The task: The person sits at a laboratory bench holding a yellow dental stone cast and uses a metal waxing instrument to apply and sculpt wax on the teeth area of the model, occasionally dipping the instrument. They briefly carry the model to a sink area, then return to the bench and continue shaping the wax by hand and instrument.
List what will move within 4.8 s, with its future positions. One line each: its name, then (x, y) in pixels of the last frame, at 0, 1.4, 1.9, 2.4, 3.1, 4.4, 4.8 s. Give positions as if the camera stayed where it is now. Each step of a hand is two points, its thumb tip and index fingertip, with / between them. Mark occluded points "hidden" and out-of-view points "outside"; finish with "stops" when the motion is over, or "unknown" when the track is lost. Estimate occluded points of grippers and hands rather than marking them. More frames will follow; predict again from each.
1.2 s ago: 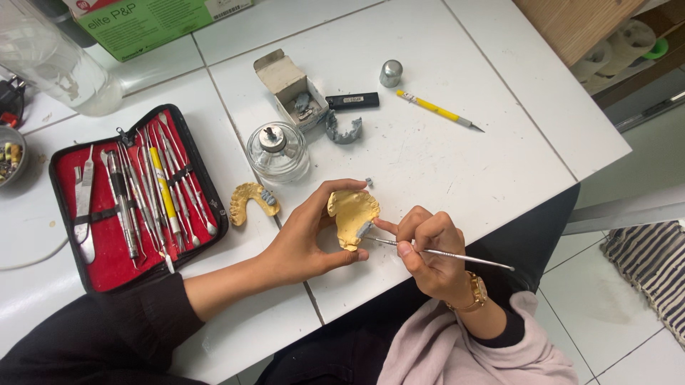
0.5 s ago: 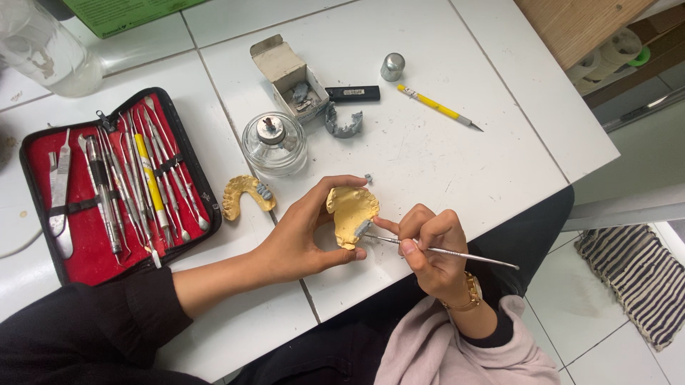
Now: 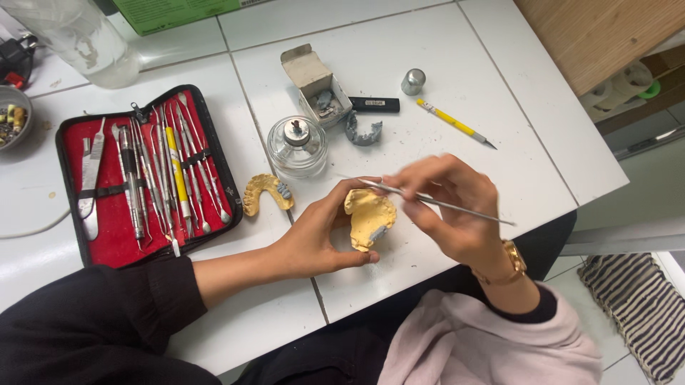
metal waxing instrument: (426, 199) (369, 142) (363, 152) (440, 244) (423, 295) stops
right hand: (410, 202)/(413, 189) (352, 143)/(363, 133) (349, 153)/(350, 141) (416, 234)/(432, 221) (398, 269)/(416, 277) stops

